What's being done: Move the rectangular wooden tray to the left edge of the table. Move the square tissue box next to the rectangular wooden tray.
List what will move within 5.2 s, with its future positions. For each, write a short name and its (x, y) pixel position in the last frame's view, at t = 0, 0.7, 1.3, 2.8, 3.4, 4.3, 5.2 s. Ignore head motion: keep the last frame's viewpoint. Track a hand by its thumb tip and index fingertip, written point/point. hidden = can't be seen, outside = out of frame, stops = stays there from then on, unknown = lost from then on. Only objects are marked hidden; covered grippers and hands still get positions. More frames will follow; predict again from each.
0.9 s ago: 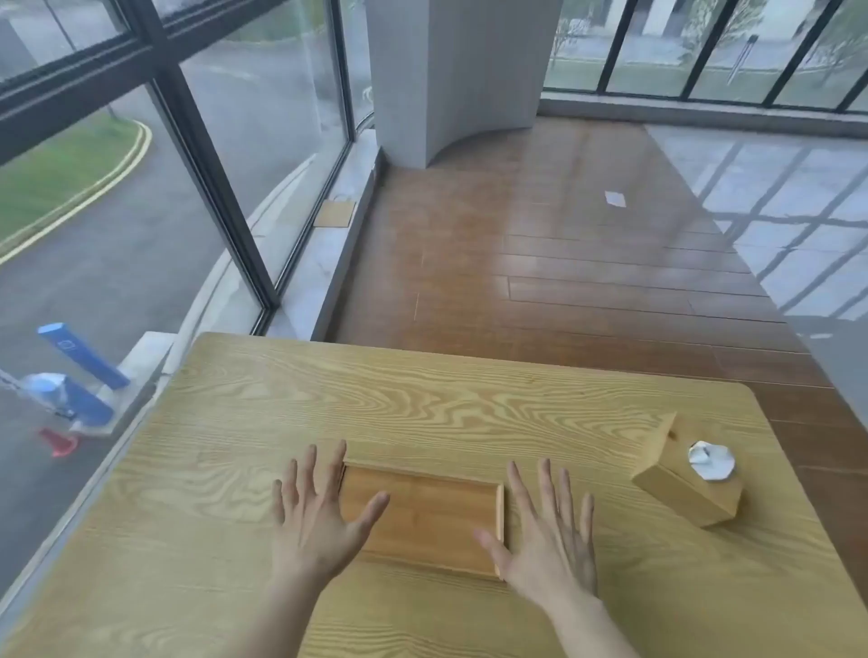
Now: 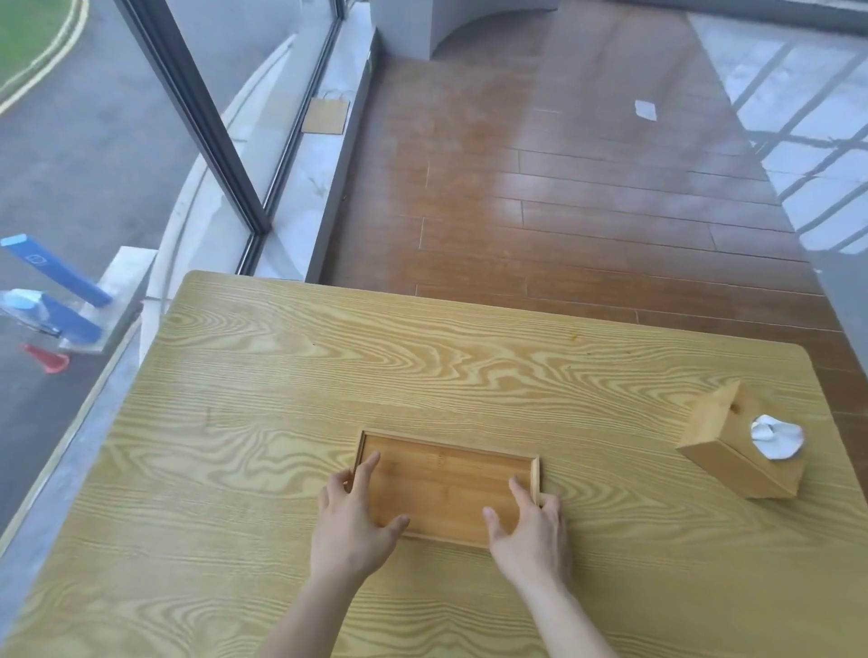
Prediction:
rectangular wooden tray: (446, 490) (275, 470) (138, 481) (143, 464) (153, 453) stops
left hand: (407, 511)/(371, 447) (217, 502)/(175, 477) (103, 544)/(72, 541) (143, 518)/(62, 492) (146, 516)/(66, 486) (361, 428)/(319, 350) (751, 456)/(691, 388)
right hand: (485, 507)/(514, 475) (320, 456)/(347, 420) (140, 424)/(167, 387) (164, 471)/(163, 425) (148, 476)/(172, 405) (389, 436)/(434, 373) (817, 456)/(843, 443)

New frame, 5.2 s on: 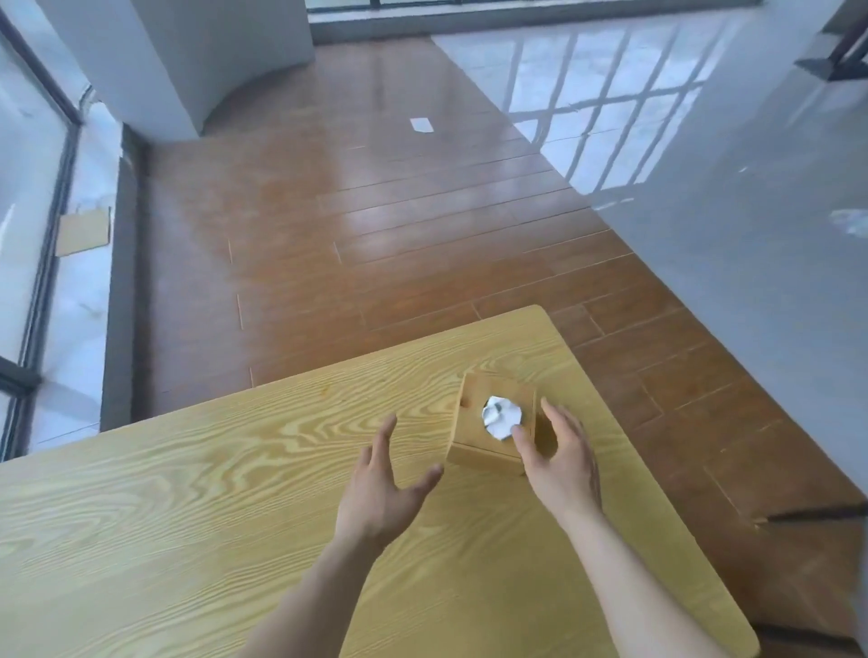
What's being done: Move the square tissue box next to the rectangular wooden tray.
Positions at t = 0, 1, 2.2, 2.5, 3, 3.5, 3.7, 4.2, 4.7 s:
square wooden tissue box: (492, 423) (467, 446) outside outside outside outside outside outside outside
left hand: (444, 465)/(394, 413) (465, 476)/(429, 436) outside outside outside outside outside outside outside
right hand: (514, 429)/(543, 399) (495, 446)/(496, 432) outside outside outside outside outside outside outside

